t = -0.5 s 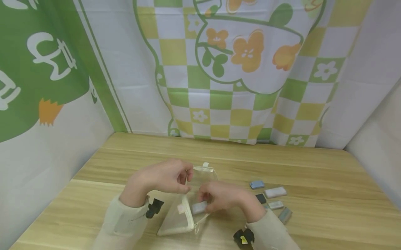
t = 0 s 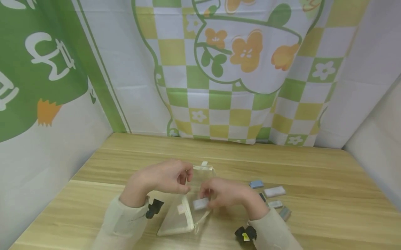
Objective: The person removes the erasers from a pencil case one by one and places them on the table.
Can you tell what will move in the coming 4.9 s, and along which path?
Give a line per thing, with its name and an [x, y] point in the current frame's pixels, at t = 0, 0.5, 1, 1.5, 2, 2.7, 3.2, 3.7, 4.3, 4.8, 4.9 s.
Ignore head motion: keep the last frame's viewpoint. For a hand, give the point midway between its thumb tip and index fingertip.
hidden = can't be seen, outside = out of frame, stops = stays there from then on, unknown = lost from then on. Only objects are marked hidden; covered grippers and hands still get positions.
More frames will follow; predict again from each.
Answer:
pale gray-white eraser: [201, 203] [204, 200] [210, 195] [215, 192] [220, 188] [241, 183] [252, 183] [259, 187] [277, 193] [284, 196] [286, 197]
left hand: [183, 184] [185, 185] [186, 187] [187, 188] [188, 189] [190, 189] [191, 191] stops
right hand: [201, 201] [204, 196] [209, 193] [213, 190] [219, 185] [236, 182] [247, 182] [255, 186] [271, 192] [278, 195] [280, 196]

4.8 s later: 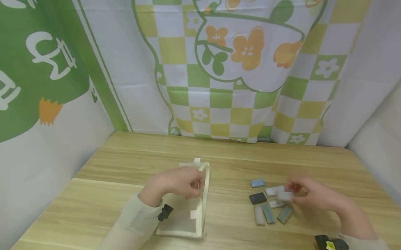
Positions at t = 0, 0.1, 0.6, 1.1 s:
pale gray-white eraser: [285, 196] [287, 196] [293, 199] [295, 202]
right hand: [280, 195] [282, 195] [288, 198] [290, 200]

